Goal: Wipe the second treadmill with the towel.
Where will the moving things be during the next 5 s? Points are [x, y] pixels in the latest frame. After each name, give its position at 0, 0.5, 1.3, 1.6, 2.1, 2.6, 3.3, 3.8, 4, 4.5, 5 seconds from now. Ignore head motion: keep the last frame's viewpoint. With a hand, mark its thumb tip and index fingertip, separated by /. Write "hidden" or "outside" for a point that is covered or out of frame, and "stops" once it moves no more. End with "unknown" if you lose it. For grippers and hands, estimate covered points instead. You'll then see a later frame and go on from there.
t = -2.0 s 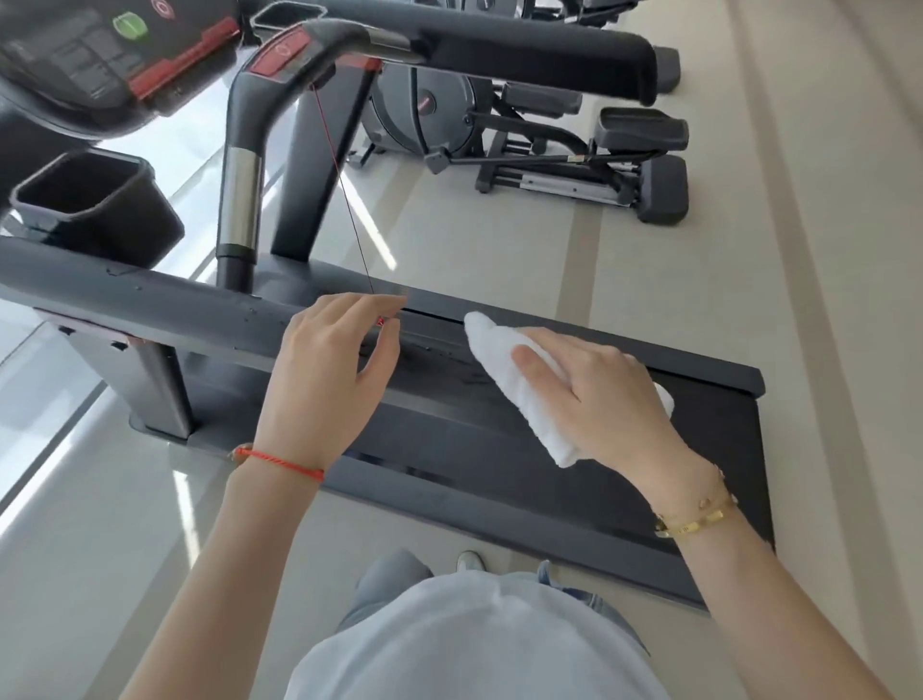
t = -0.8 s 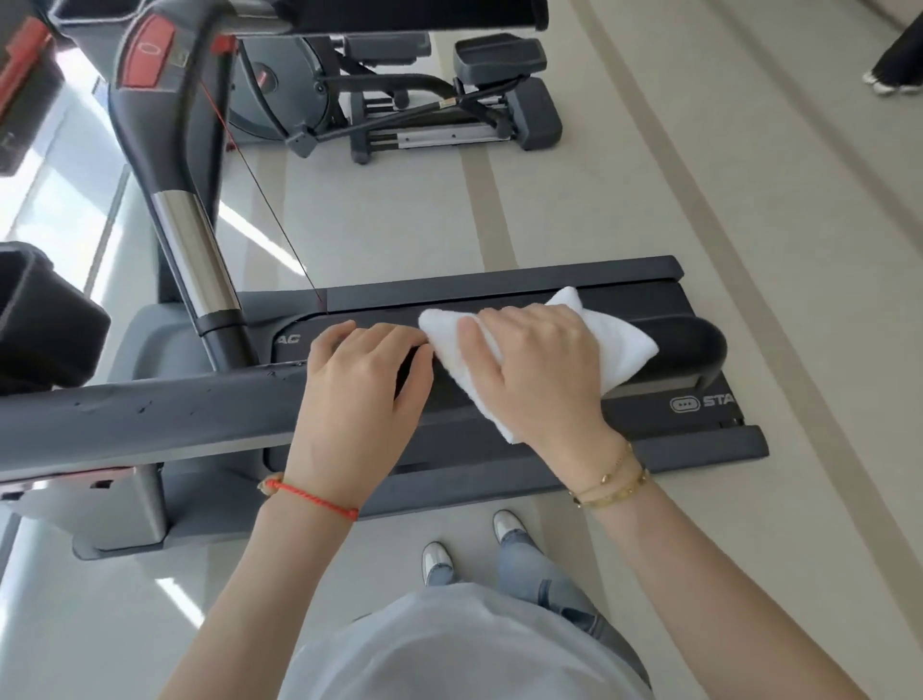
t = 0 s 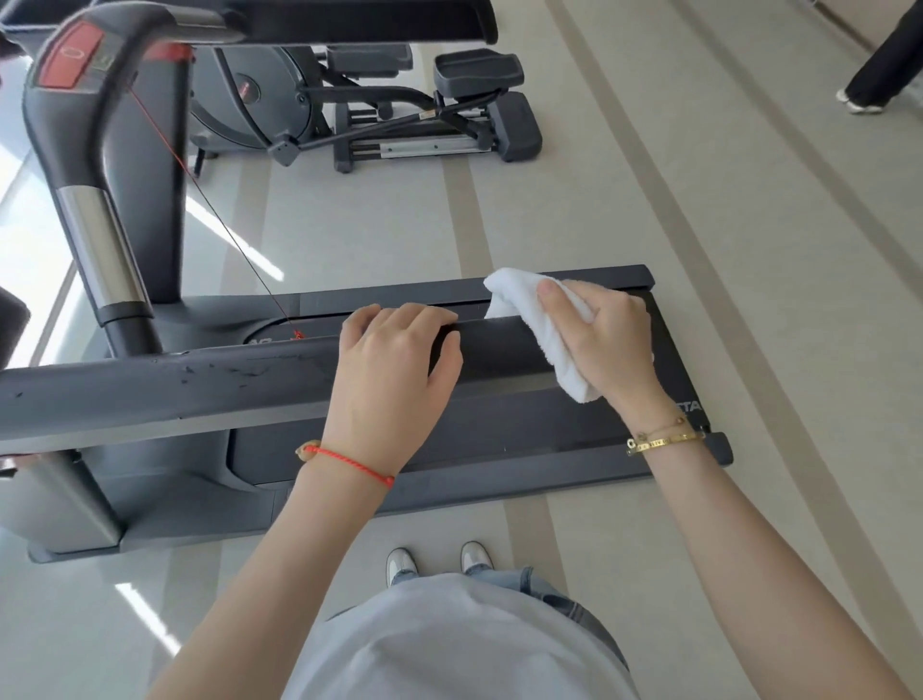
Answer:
white towel: [545, 326] [567, 326] [390, 353] [262, 365] [50, 391] outside [32, 394] [85, 386] [177, 368] [432, 345] [553, 334]
left hand: [443, 333]/[447, 325] [451, 338]/[454, 327] [206, 338]/[219, 317] [26, 361]/[48, 338] outside outside outside outside [32, 367]/[56, 356] [272, 342]/[289, 329] [454, 325]/[464, 323]
right hand: [546, 280]/[566, 327] [570, 286]/[565, 325] [326, 322]/[365, 334] [185, 334]/[234, 342] outside/[13, 356] outside outside/[7, 355] [10, 375]/[56, 346] [111, 352]/[160, 341] [392, 306]/[423, 337] [539, 290]/[547, 319]

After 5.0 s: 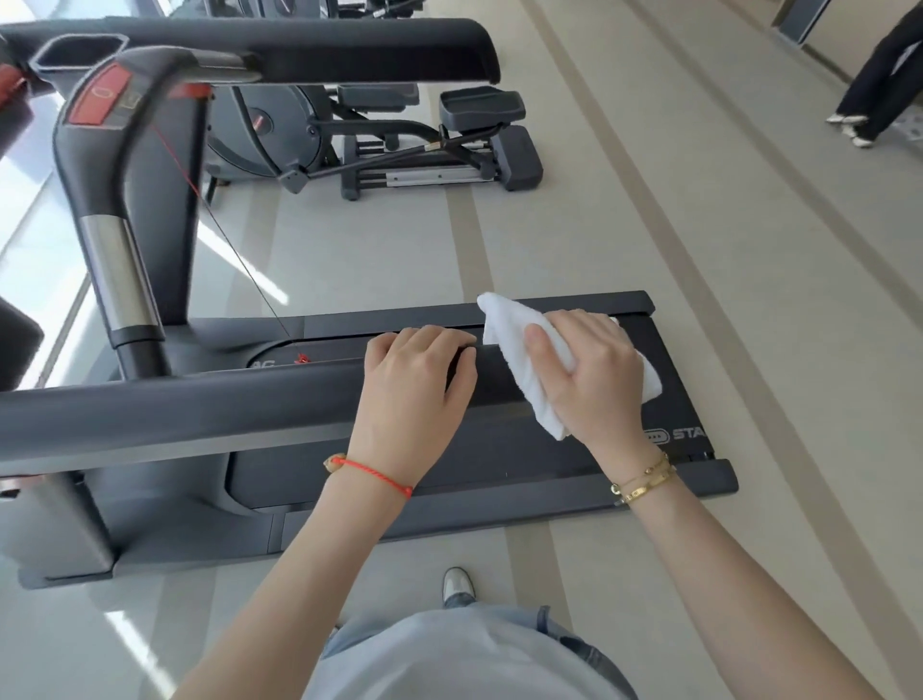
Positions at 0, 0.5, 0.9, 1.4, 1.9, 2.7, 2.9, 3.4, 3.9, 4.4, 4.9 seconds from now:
white towel: [555, 361] [574, 355] [576, 355] [494, 371] [343, 384] outside outside outside outside outside outside
left hand: [459, 352]/[468, 349] [479, 346]/[488, 346] [478, 351]/[486, 347] [386, 367]/[394, 388] [194, 391]/[212, 373] outside outside outside outside outside outside
right hand: [542, 318]/[549, 346] [594, 334]/[580, 338] [568, 315]/[557, 335] [441, 348]/[459, 346] [270, 372]/[302, 352] outside outside outside outside outside outside

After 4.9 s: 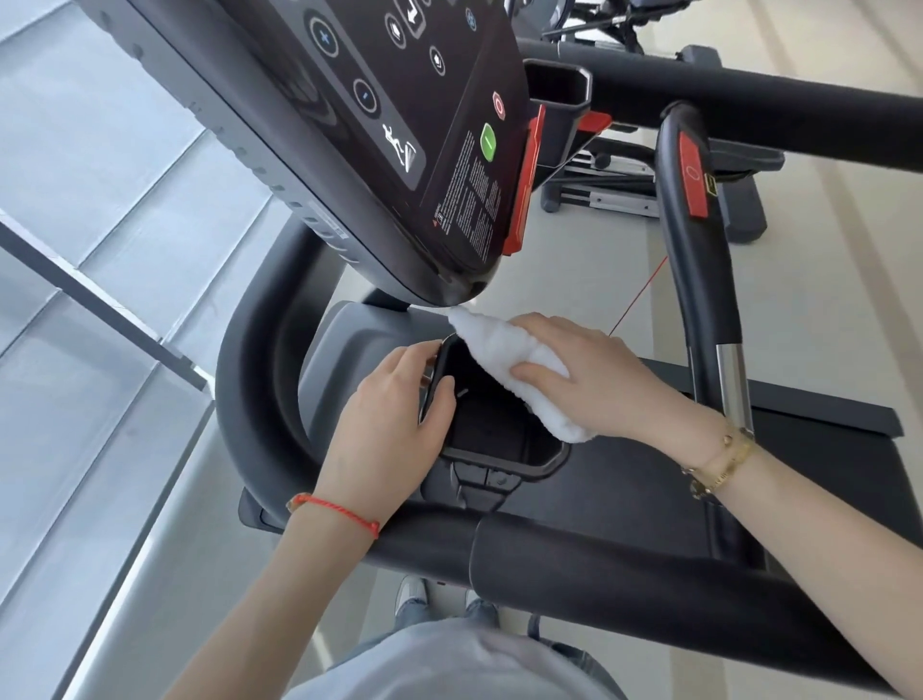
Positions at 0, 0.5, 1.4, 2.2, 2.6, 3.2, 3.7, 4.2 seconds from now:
white towel: [513, 369] [536, 376] [538, 392] [493, 365] [516, 372] [500, 365] [535, 374] [543, 376]
left hand: [451, 378]/[447, 339] [448, 378]/[446, 342] [447, 380]/[441, 342] [446, 379]/[443, 367] [445, 378]/[445, 350] [446, 377]/[446, 356] [446, 381]/[443, 341] [450, 385]/[443, 344]
right hand: [515, 358]/[504, 322] [521, 354]/[517, 326] [525, 370]/[542, 327] [473, 349]/[465, 323] [491, 353]/[486, 333] [475, 350]/[475, 332] [515, 349]/[516, 330] [527, 343]/[538, 325]

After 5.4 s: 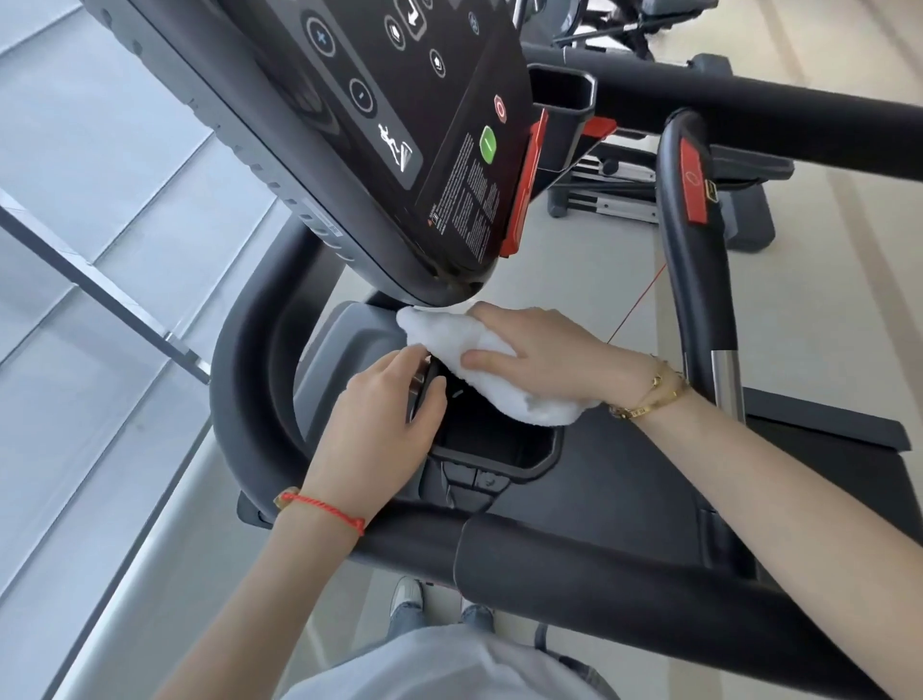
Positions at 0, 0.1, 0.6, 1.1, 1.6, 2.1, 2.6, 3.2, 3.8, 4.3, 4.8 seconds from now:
white towel: [485, 364] [508, 373] [536, 400] [535, 415] [532, 402] [512, 375] [536, 381] [509, 373] [495, 368] [502, 374] [510, 376]
left hand: [439, 378]/[431, 374] [439, 377]/[440, 347] stops
right hand: [463, 354]/[469, 335] [490, 358]/[494, 342] [521, 384]/[538, 348] [520, 400]/[554, 363] [520, 375]/[547, 353] [485, 351]/[470, 320] [507, 353]/[496, 336] [470, 351]/[465, 328] [464, 346]/[455, 321] [470, 349]/[468, 328] [478, 351]/[476, 334]

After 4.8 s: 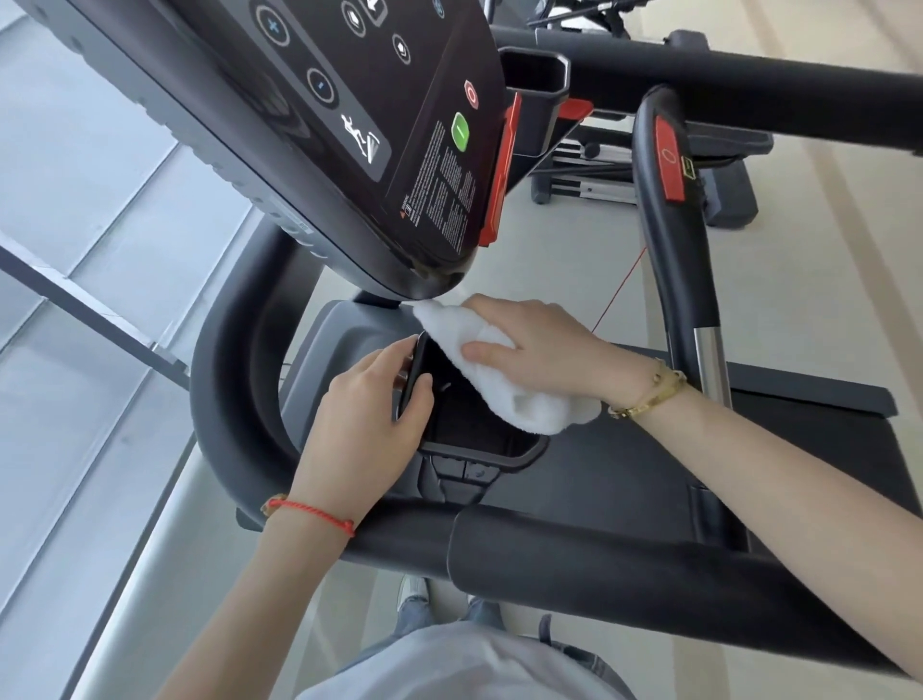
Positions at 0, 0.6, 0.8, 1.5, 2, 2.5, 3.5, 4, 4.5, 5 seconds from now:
white towel: [496, 367] [521, 383] [539, 409] [480, 464] [478, 461] [516, 430] [511, 375] [501, 374] [481, 372] [526, 404]
left hand: [426, 376]/[421, 334] [425, 376]/[425, 342] [427, 376]/[431, 345] [385, 364]/[413, 341] [390, 366]/[414, 343] [404, 372]/[417, 342] [416, 378]/[415, 337] stops
right hand: [463, 343]/[460, 326] [507, 342]/[513, 331] [535, 382]/[536, 326] [460, 477]/[471, 462] [450, 464]/[489, 471] [507, 435]/[550, 360] [498, 360]/[489, 325] [487, 359]/[465, 324] [451, 356]/[440, 300] [503, 379]/[517, 320]

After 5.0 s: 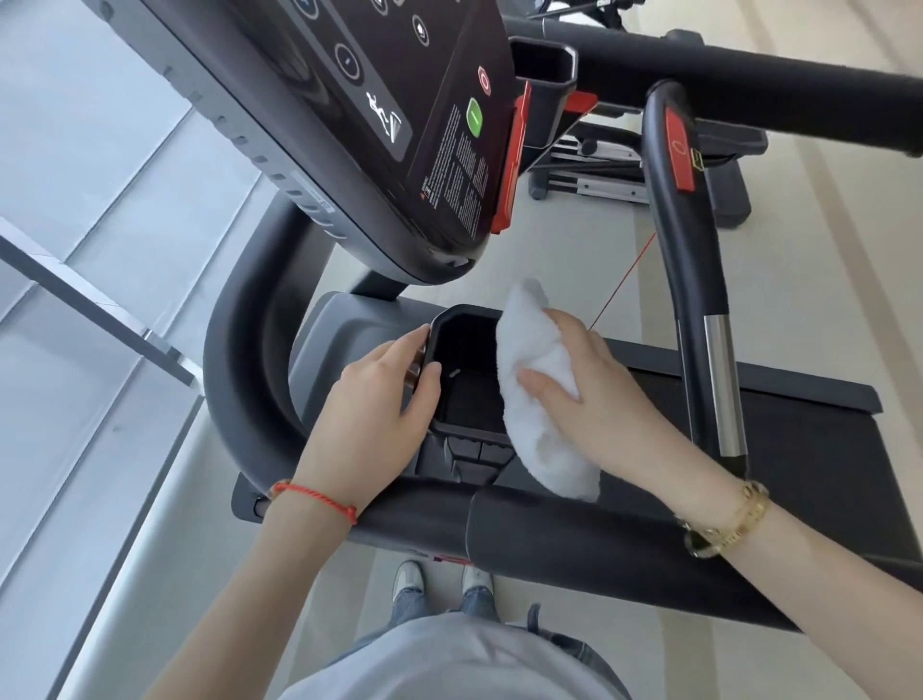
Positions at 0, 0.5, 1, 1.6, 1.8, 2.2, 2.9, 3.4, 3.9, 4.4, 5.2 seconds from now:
white towel: [542, 390] [548, 398] [494, 438] [500, 436] [523, 430] [522, 387] [528, 379] [500, 352] [501, 359] [504, 362] [523, 393]
left hand: [436, 363]/[433, 321] [435, 363]/[434, 321] [410, 347]/[437, 360] [421, 346]/[445, 330] [424, 350]/[443, 333] [438, 363]/[436, 326] [433, 364]/[433, 323] [436, 365]/[438, 325] stops
right hand: [520, 364]/[533, 306] [550, 379]/[538, 314] [431, 433]/[477, 439] [462, 447]/[518, 451] [493, 451]/[499, 412] [508, 367]/[567, 297] [510, 356]/[530, 310] [473, 335]/[474, 304] [480, 326]/[488, 316] [493, 325]/[498, 313] [515, 366]/[541, 327]

